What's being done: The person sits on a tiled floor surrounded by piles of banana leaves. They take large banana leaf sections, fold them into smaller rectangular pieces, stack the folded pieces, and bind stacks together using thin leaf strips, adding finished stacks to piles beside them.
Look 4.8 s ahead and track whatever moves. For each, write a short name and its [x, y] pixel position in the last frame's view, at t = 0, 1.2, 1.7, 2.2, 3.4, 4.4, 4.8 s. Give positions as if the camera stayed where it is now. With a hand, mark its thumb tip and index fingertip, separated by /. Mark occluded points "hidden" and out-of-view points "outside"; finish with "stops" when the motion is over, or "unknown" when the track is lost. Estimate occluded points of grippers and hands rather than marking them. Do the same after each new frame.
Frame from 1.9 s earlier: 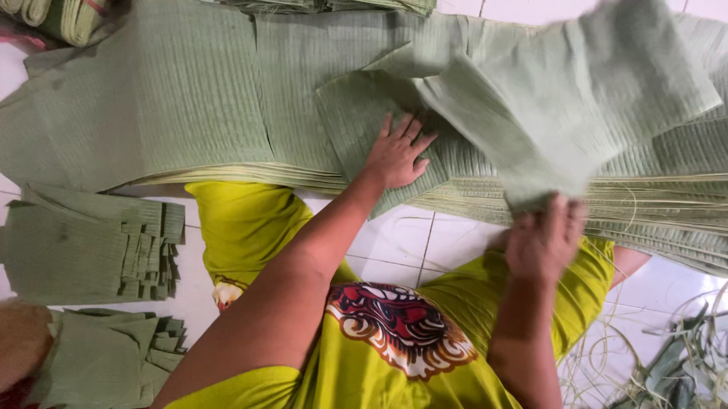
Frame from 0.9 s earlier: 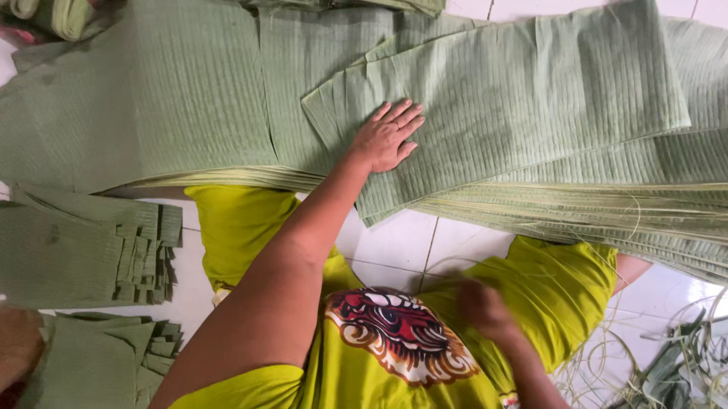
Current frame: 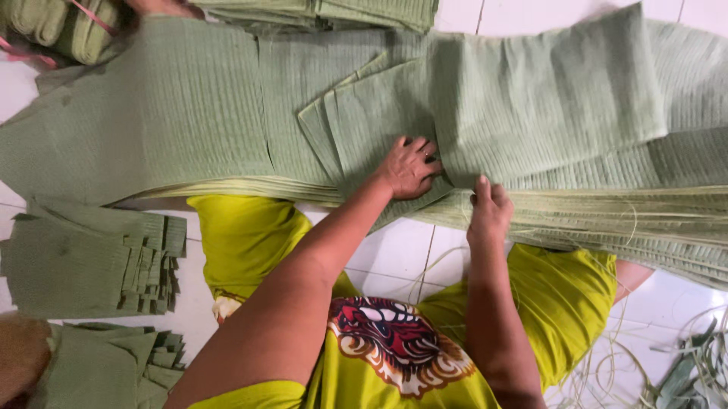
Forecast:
long banana leaf section: [546, 97] [513, 94] [507, 96] [540, 99] [448, 111] [494, 102] [467, 142]
left hand: [430, 180]/[440, 165] [404, 154]/[407, 123] [415, 173]/[428, 153] [422, 171]/[432, 150] [404, 155]/[408, 127] [424, 173]/[424, 141] [374, 90]/[354, 61]
right hand: [484, 170]/[484, 181] [394, 253]/[390, 252] [516, 183]/[522, 176] [483, 178]/[480, 187] [410, 269]/[411, 272] [501, 183]/[497, 179] [454, 253]/[452, 251]

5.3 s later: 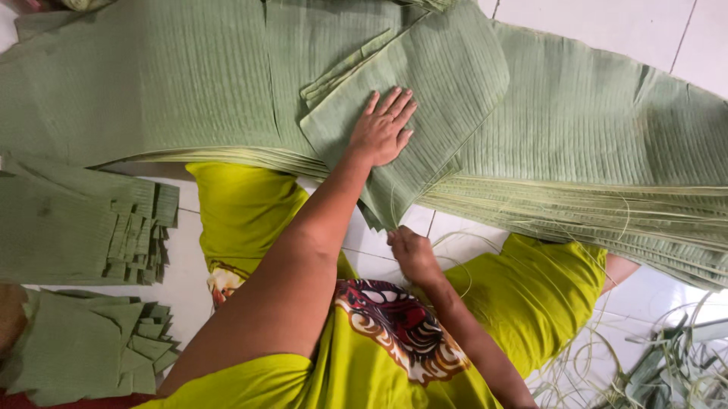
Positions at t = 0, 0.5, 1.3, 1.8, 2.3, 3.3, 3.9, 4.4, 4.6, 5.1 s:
long banana leaf section: [415, 108] [412, 108] [494, 129] [388, 142] [385, 146] hidden hidden hidden hidden hidden
stack of rectangular banana leaf pieces: [375, 125] [375, 125] [375, 125] [375, 125] [375, 125] [372, 145] [390, 149] [461, 155] [432, 119] [385, 80]
left hand: [412, 130]/[414, 99] [411, 137]/[417, 110] [412, 143]/[418, 104] [421, 130]/[421, 95] [416, 145]/[414, 108] [352, 169]/[350, 186] [362, 166]/[358, 155] [375, 156]/[376, 138] [372, 164]/[373, 152] [313, 102]/[307, 94]
right hand: [392, 235]/[394, 245] [521, 218]/[526, 217] [542, 193]/[541, 196] [401, 224]/[398, 233] [504, 271]/[495, 260] [426, 122]/[447, 112] [427, 158]/[430, 148] [440, 161]/[449, 146] [448, 162]/[451, 153] [450, 225]/[468, 208]

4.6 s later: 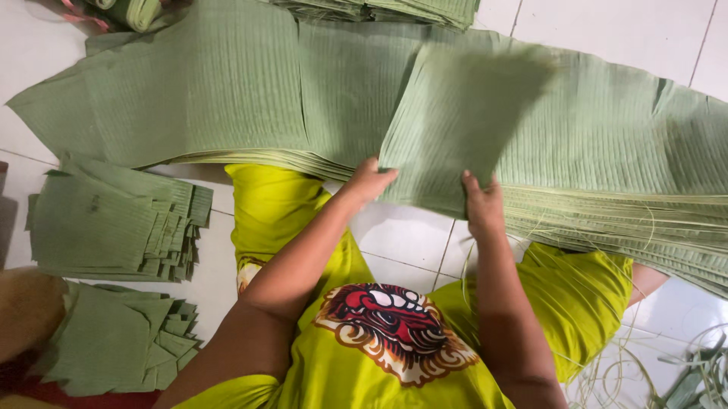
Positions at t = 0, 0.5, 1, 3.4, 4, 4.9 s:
stack of rectangular banana leaf pieces: [455, 125] [414, 93] outside outside outside hidden
tapered banana leaf section: hidden hidden hidden [478, 113] [478, 112] [503, 173]
pointed banana leaf tip: hidden hidden hidden [327, 115] [358, 114] [379, 132]
long broad banana leaf section: hidden hidden hidden [724, 161] [670, 110] [670, 110]
left hand: [393, 173]/[394, 163] [341, 113]/[336, 107] outside [416, 175]/[436, 155] [399, 143]/[403, 128] [378, 142]/[346, 94]
right hand: [467, 172]/[469, 164] [469, 233]/[487, 218] [478, 269]/[508, 256] [705, 264]/outside [493, 169]/[486, 167] [517, 247]/[502, 249]

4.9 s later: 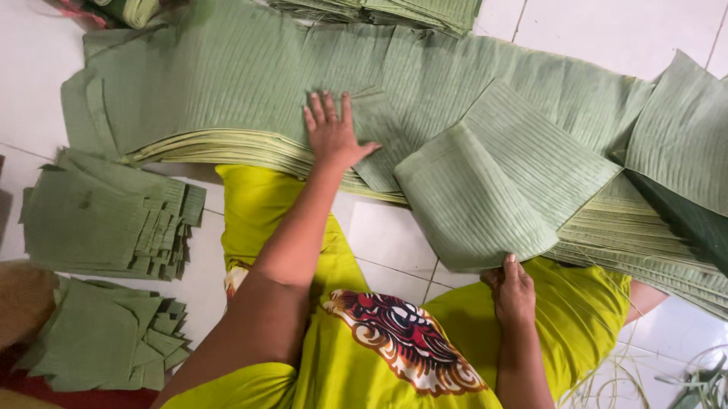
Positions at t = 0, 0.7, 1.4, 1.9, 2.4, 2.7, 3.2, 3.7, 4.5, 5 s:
tapered banana leaf section: [500, 182] [490, 185] [502, 156] [449, 118] [460, 118] [496, 153] [481, 179] [421, 135] [392, 131] [378, 136]
pointed banana leaf tip: [375, 136] [210, 137] [105, 219] [91, 230] stops
long broad banana leaf section: [682, 136] [682, 136] [682, 136] [682, 136] [682, 136] [682, 136] [682, 136] [682, 136] [682, 136] [616, 154]
narrow banana leaf offcut: hidden hidden hidden hidden hidden hidden hidden hidden [464, 130] [576, 205]
left hand: [374, 146]/[344, 96] [142, 133]/[127, 121] [28, 181]/outside [426, 168]/[429, 151] [424, 168]/[431, 145] [420, 170]/[409, 141] [406, 153]/[407, 124] [368, 94]/[362, 72] [435, 172]/[444, 146] [429, 177]/[428, 140]
right hand: [513, 258]/[497, 259] [534, 250]/[522, 251] [593, 217]/[585, 192] [429, 197]/[423, 203] [482, 182]/[473, 185] [499, 236]/[491, 236] [528, 249]/[517, 250] [397, 212]/[390, 223] [486, 191]/[480, 191] [615, 247]/[599, 234]

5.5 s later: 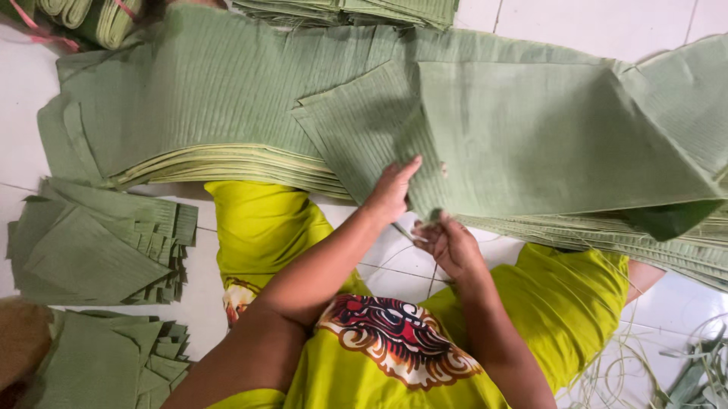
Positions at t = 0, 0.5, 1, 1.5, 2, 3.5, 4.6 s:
long broad banana leaf section: [557, 136] [566, 139] [546, 138] [498, 109] [542, 111] [503, 99] [497, 120]
narrow banana leaf offcut: [423, 165] [177, 134] [106, 226] [106, 226] hidden hidden hidden
left hand: [420, 162]/[432, 173] [174, 147]/[137, 135] [66, 227]/[7, 242] [421, 168]/[429, 151] [419, 170]/[422, 144] [418, 163]/[426, 140] [379, 112]/[377, 90]
right hand: [453, 210]/[437, 212] [499, 198]/[485, 197] [477, 197]/[470, 202] [418, 200]/[412, 205] [494, 203]/[488, 207] [491, 173]/[486, 175] [421, 223]/[418, 233]

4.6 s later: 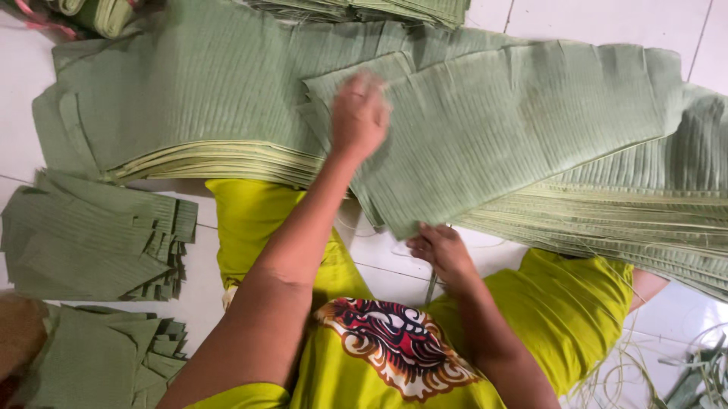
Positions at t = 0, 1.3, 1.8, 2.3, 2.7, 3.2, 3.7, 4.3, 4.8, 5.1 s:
long broad banana leaf section: [512, 125] [545, 170] [443, 125] [491, 116] [561, 214] [490, 148] [418, 142] [474, 182] [533, 154] [410, 116]
thin pale leaf edge strip: hidden [473, 300] [399, 232] [435, 203] [416, 233] [390, 273] [392, 227] [380, 233] [379, 238] [430, 293]
left hand: [386, 111]/[385, 89] [414, 147]/[420, 119] [425, 162]/[435, 143] [425, 164]/[434, 142] [428, 167]/[432, 135] [371, 99]/[368, 85] [432, 169]/[439, 154] [427, 173]/[428, 143] [470, 221]/[465, 179] [394, 117]/[395, 140]
right hand: [425, 225]/[422, 235] [533, 260]/[526, 262] [419, 210]/[412, 215] [486, 172]/[481, 177] [540, 258]/[536, 254] [464, 228]/[462, 238] [443, 193]/[432, 203] [488, 227]/[484, 227] [496, 228]/[493, 224] [447, 225]/[442, 220]

